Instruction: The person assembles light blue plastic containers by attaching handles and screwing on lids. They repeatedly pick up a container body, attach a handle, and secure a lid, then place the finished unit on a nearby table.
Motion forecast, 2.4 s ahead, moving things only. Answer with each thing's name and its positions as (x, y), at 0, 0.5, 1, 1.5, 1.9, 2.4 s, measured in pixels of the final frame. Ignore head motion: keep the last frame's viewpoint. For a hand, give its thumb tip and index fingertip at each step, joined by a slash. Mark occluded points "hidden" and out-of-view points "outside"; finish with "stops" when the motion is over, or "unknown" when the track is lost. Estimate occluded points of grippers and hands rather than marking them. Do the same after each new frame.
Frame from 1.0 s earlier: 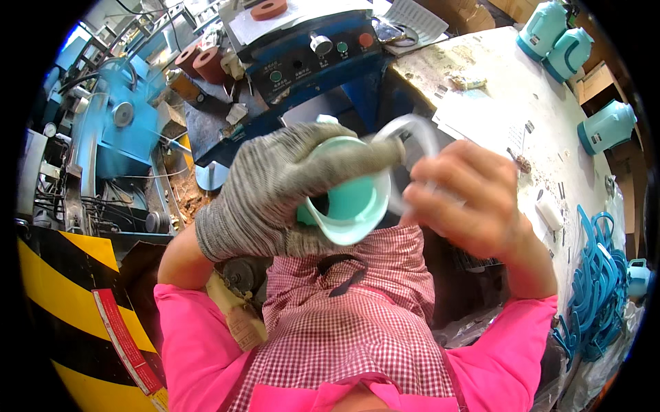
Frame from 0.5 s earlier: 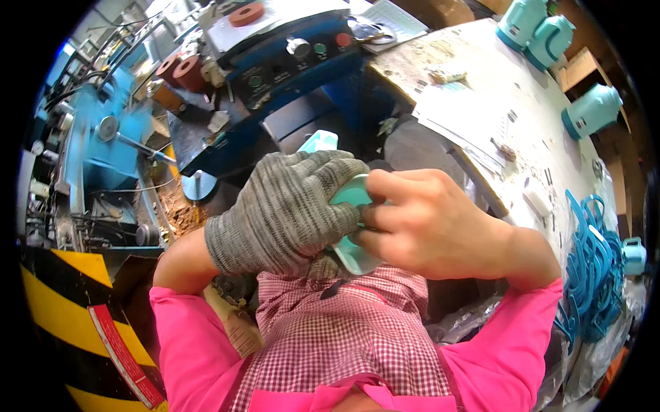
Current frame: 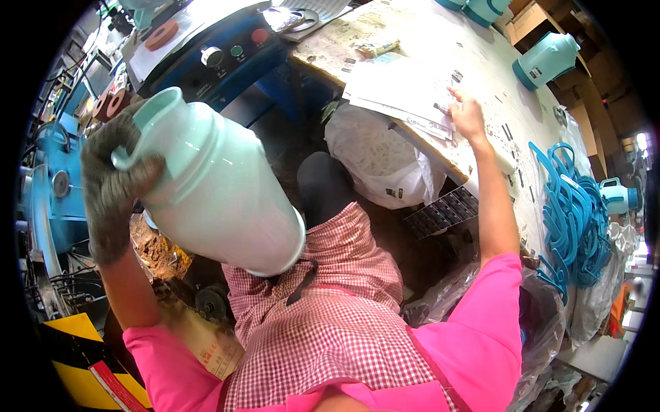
light blue plastic container body: (219, 187) (274, 214) (274, 214) (274, 214) (266, 208) (273, 217)
small clear logo sticker: hidden hidden (451, 105) (455, 106) (398, 128) (260, 198)
left hand: (172, 164)/(153, 143) (297, 122)/(294, 97) (406, 136)/(409, 120) (399, 134)/(403, 120) (269, 114)/(267, 99) (239, 179)/(231, 162)
right hand: (443, 98)/(441, 89) (454, 101)/(456, 104) (454, 105)/(455, 105) (457, 104)/(459, 105) (450, 97)/(464, 107) (270, 189)/(288, 190)

